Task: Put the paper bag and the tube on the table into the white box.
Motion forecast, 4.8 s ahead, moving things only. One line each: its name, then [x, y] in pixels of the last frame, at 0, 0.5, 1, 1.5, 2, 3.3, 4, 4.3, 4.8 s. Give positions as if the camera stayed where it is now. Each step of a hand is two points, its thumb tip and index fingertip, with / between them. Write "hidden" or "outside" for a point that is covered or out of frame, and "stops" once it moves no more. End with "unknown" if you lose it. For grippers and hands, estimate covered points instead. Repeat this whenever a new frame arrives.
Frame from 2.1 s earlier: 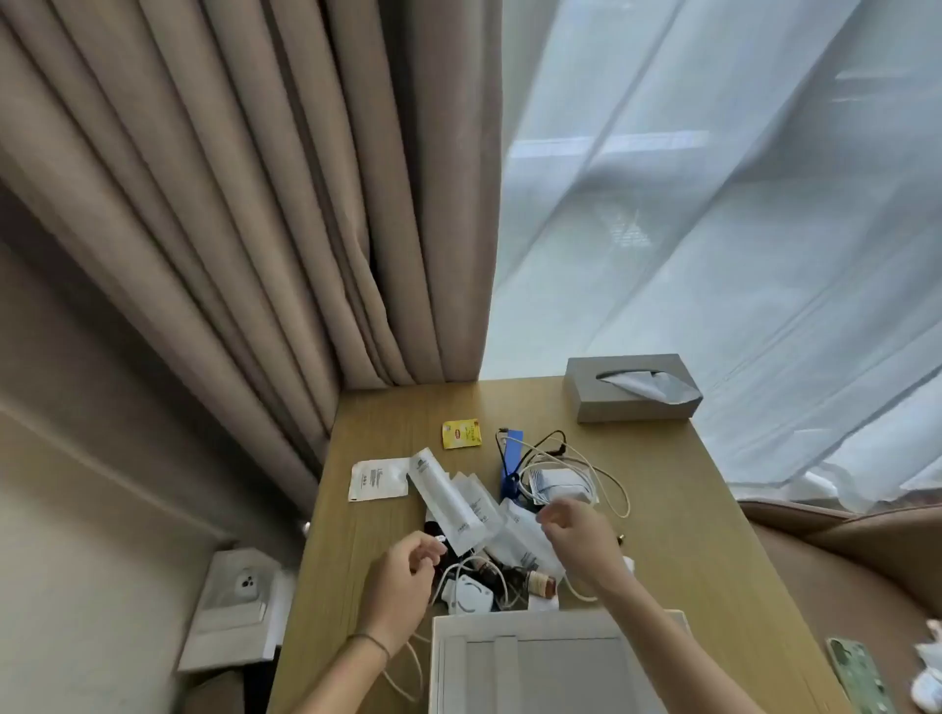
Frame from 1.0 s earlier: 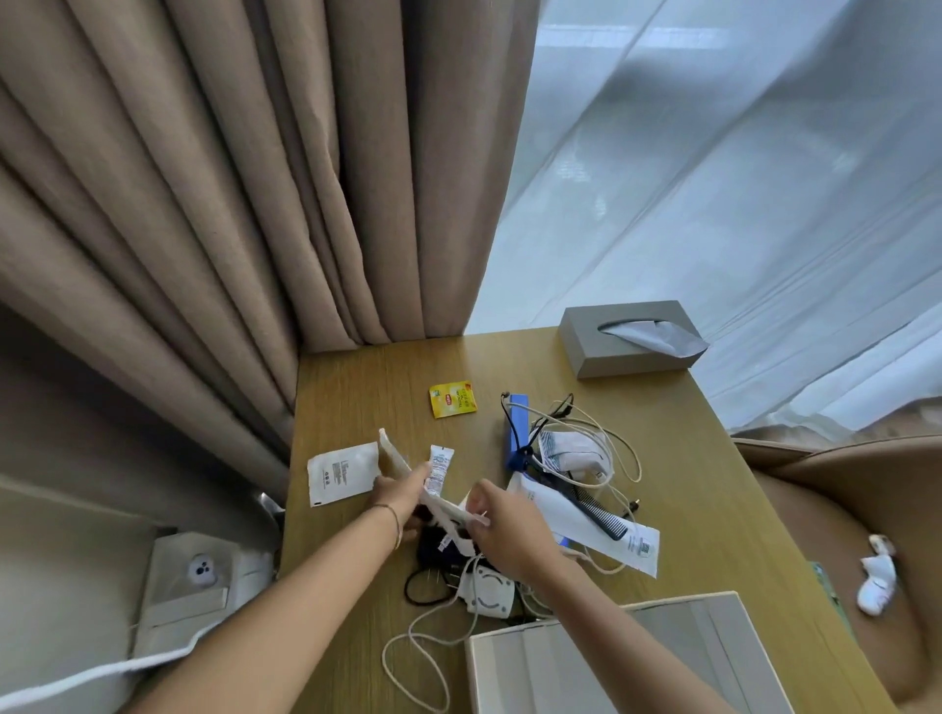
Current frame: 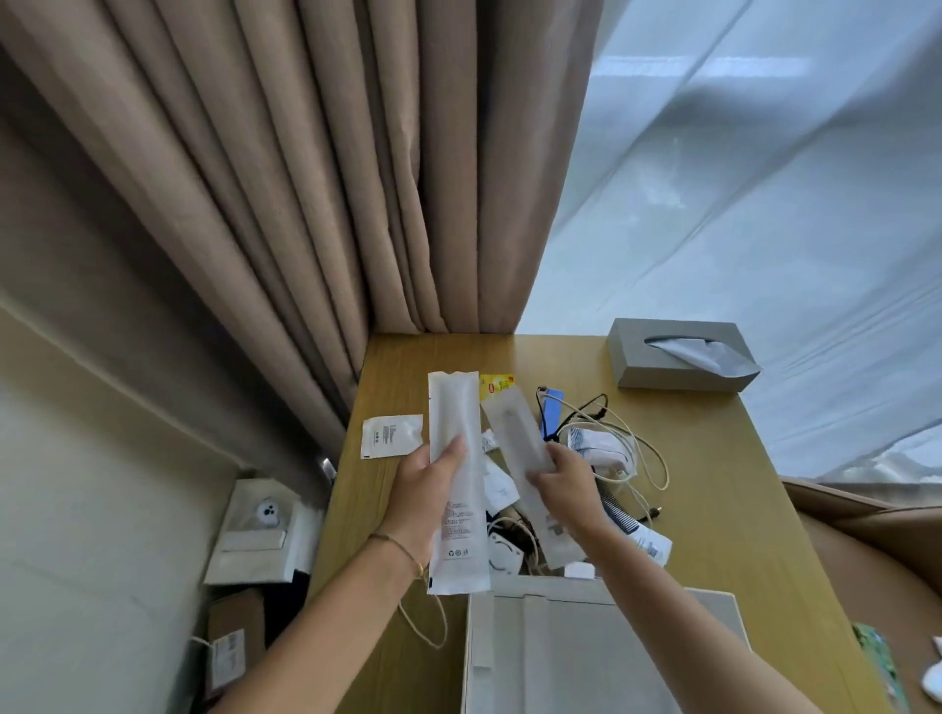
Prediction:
long white paper packet: [456, 483] [542, 625] [538, 694] outside outside outside stops
long translucent white paper packet with logo: [527, 471] [654, 593] outside [582, 696] hidden outside stops
long white printed paper packet: [642, 540] [642, 540] [642, 540] [642, 540] [642, 540] [599, 520] [571, 483] [582, 472] [626, 492]
left hand: [464, 436]/[473, 441] [530, 565]/[542, 576] [524, 645]/[518, 632] [541, 685]/[540, 663] [616, 708]/[617, 704] [623, 639]/[623, 640] [509, 529]/[519, 545] [486, 495]/[501, 500] [469, 495]/[501, 470]
right hand: [532, 472]/[529, 457] [646, 591]/[632, 593] [606, 703]/[604, 703] [581, 694]/[600, 713] [683, 710]/outside [618, 512]/[602, 502] [597, 507]/[589, 498] [596, 485]/[591, 486] [609, 481]/[604, 465]

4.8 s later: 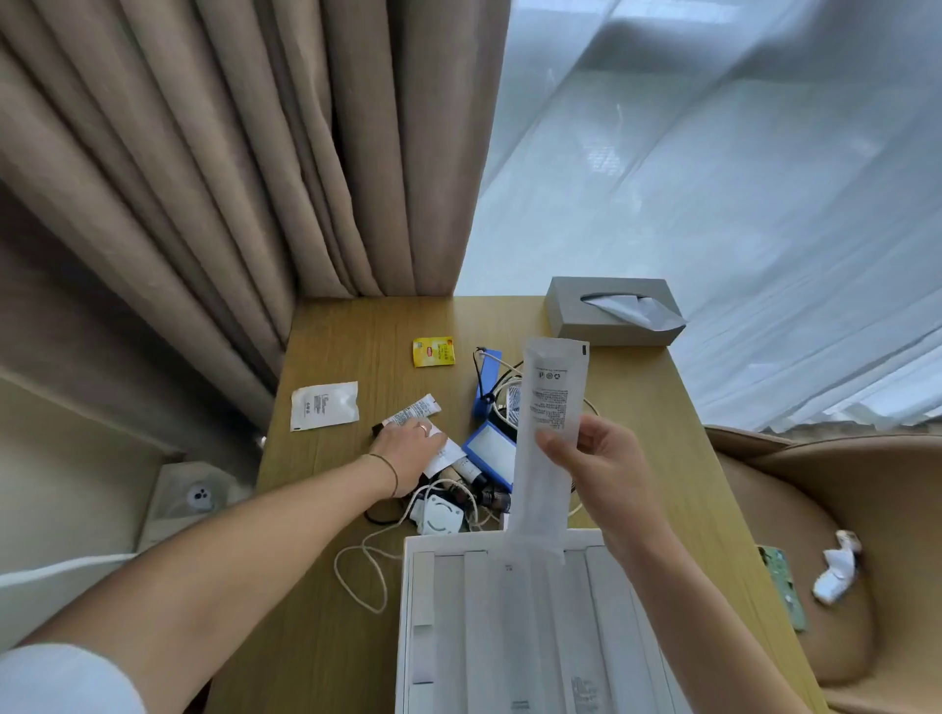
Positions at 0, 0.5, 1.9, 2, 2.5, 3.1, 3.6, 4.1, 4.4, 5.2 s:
long white printed paper packet: [548, 442] [551, 546] [549, 649] [544, 610] stops
small flat white paper sachet: [443, 455] [450, 443] [496, 584] [502, 604] [526, 679] [534, 692] stops
white tube with black cap: [469, 473] [469, 473] [469, 473] [469, 473] [469, 473] [469, 473] [469, 473] [440, 446] [440, 438] [475, 470]
left hand: [407, 460]/[440, 433] [445, 455]/[449, 442] [490, 578]/[491, 565] [503, 601]/[509, 574] [532, 675]/[544, 633] [530, 667]/[531, 623] [471, 555]/[488, 546] [379, 483]/[396, 495] [373, 464]/[386, 473] [405, 421]/[410, 403]
right hand: [537, 434]/[531, 418] [545, 528]/[539, 502] [574, 620]/[569, 626] [580, 612]/[579, 627] [579, 618]/[576, 637] [566, 539]/[565, 566] [491, 456]/[482, 461] [448, 472]/[459, 454] [452, 451]/[460, 446] [468, 441]/[462, 452]

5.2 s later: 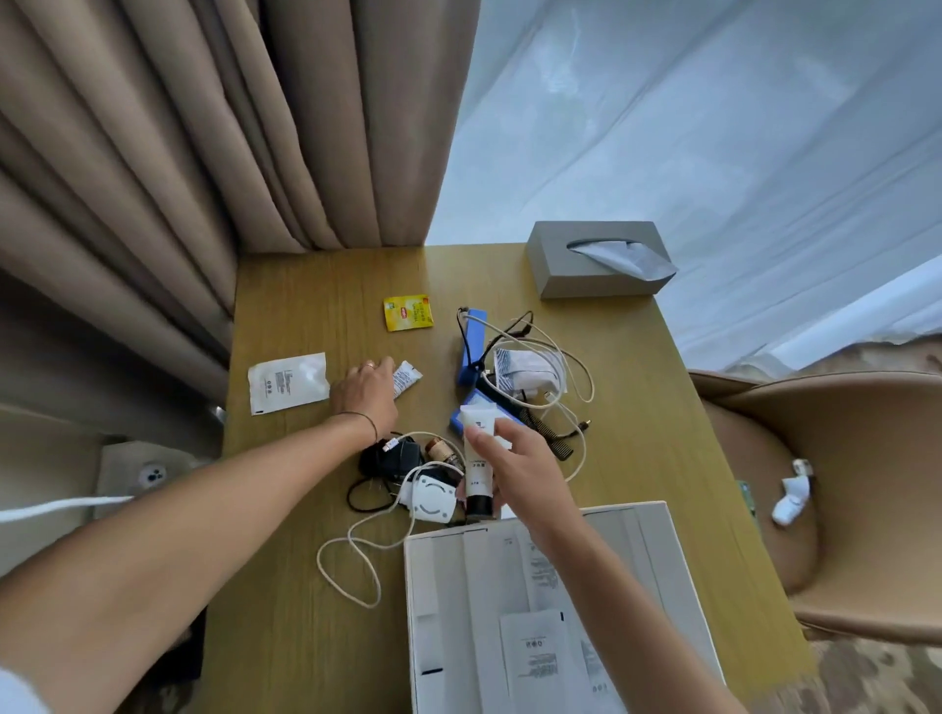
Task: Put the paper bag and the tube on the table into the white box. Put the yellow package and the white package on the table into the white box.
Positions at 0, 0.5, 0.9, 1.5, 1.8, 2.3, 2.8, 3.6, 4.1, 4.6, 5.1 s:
white tube with black cap: [478, 459] [496, 520] [476, 611] [450, 586] [453, 584] [473, 692] hidden hidden hidden hidden hidden
white tube with black cap: [400, 380] [403, 384] [372, 427] [368, 590] [425, 623] [470, 636] [458, 590] [455, 582] stops
left hand: [384, 396]/[388, 375] [399, 402]/[397, 385] [378, 438]/[372, 433] [370, 595]/[370, 569] [418, 637]/[421, 605] [473, 657]/[480, 626] [416, 613]/[408, 565] [363, 522]/[375, 509] [305, 404]/[299, 366] [310, 406]/[295, 333] [305, 387]/[284, 386]
right hand: [468, 427]/[461, 439] [489, 512]/[477, 491] [468, 626]/[467, 595] [439, 646]/[443, 638] [450, 639]/[470, 660] [481, 635]/[455, 652] [457, 623]/[461, 617] [437, 509]/[449, 534] [403, 407]/[392, 415] [406, 344]/[389, 349] [408, 315]/[402, 285]

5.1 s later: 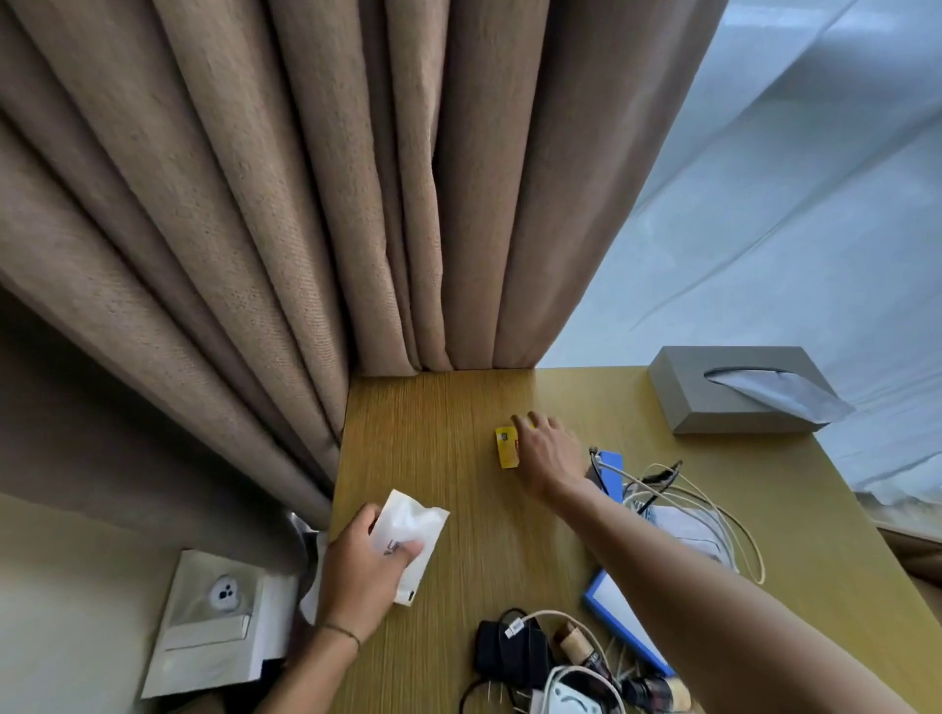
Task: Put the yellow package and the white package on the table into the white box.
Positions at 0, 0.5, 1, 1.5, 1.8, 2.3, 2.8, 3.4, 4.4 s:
small white package: [403, 546] [437, 582] [451, 685] outside outside outside outside outside outside
yellow tea package: [511, 446] [509, 468] [532, 508] outside outside outside outside stops
translucent pouch with striped edge: [689, 533] [689, 533] [689, 533] [689, 533] [689, 533] [689, 533] [689, 533] [689, 533] [666, 536]
left hand: [417, 544]/[396, 543] [456, 576]/[438, 565] [466, 664]/[460, 653] outside outside outside outside outside outside
right hand: [525, 451]/[518, 415] [520, 467]/[524, 445] [531, 506]/[533, 489] outside outside outside outside outside [689, 562]/[657, 521]

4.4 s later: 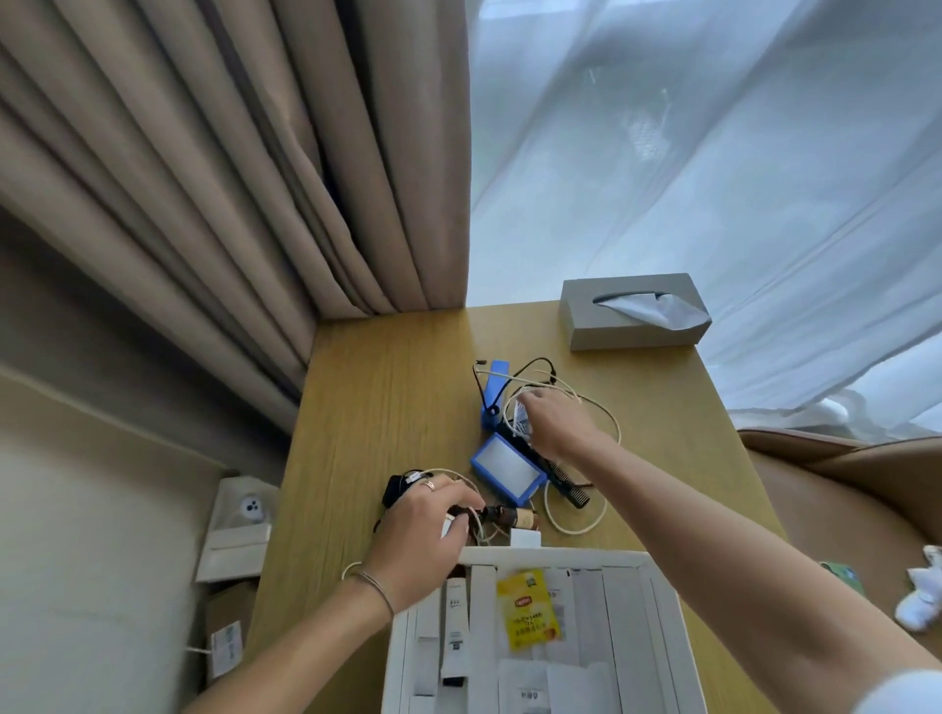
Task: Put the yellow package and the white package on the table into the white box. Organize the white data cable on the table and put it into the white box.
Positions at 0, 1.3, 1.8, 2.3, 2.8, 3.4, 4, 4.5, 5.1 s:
translucent pouch with striped edge: [530, 415] [636, 409] [658, 463] [580, 615] [527, 618] [515, 650] stops
small white charger block: [525, 539] [527, 539] [534, 541] [539, 481] [471, 576] [452, 689] outside outside outside
white data cable: [456, 493] [456, 493] [456, 493] [456, 493] [456, 493] [456, 493] [456, 493] [456, 493] [369, 577]
left hand: [463, 510]/[485, 504] [515, 515]/[545, 515] [530, 521]/[536, 519] [551, 514]/[522, 470] [489, 595]/[455, 553] [469, 706]/[455, 642] [399, 662]/[399, 611] [399, 646]/[395, 613] [419, 512]/[414, 510]
right hand: [541, 430]/[525, 405] [632, 408]/[692, 363] [658, 438]/[662, 429] [566, 632]/[562, 595] [528, 613]/[532, 607] [454, 668]/[456, 675] outside outside [456, 564]/[447, 575]

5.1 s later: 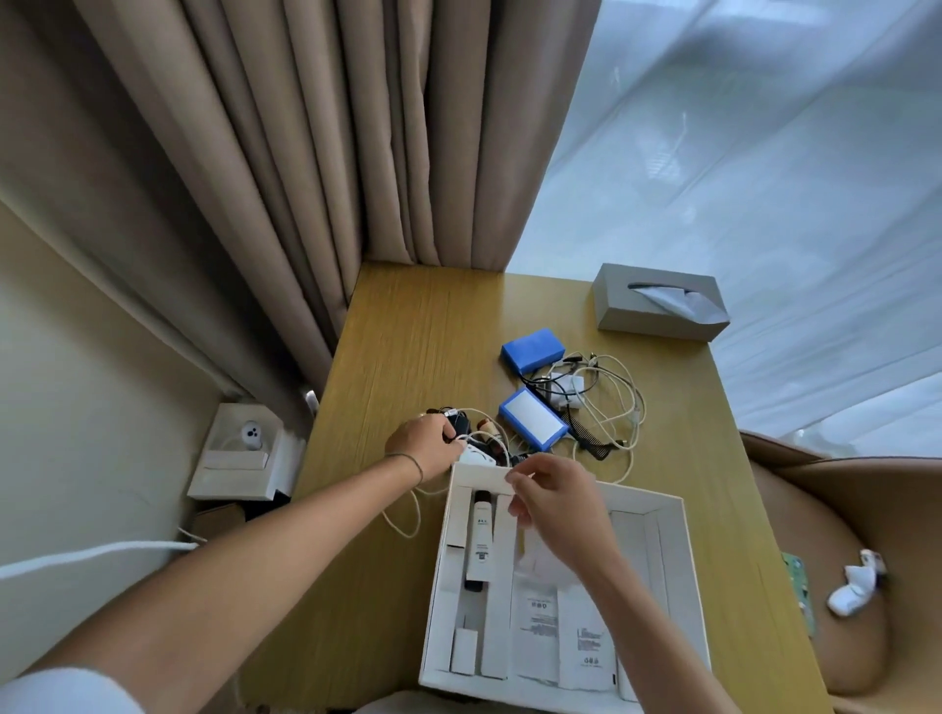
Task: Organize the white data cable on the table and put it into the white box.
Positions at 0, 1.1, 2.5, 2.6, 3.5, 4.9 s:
white data cable: [419, 483] [488, 422] [553, 353] [556, 371] [493, 383] [506, 371]
left hand: [462, 438]/[455, 437] [511, 419]/[497, 439] [611, 397]/[575, 333] [597, 414]/[572, 364] [531, 395]/[521, 396] [512, 333]/[544, 387]
right hand: [513, 474]/[506, 481] [542, 416]/[533, 397] [541, 377]/[561, 424] [553, 361]/[556, 408] [577, 360]/[574, 389] [559, 347]/[568, 398]

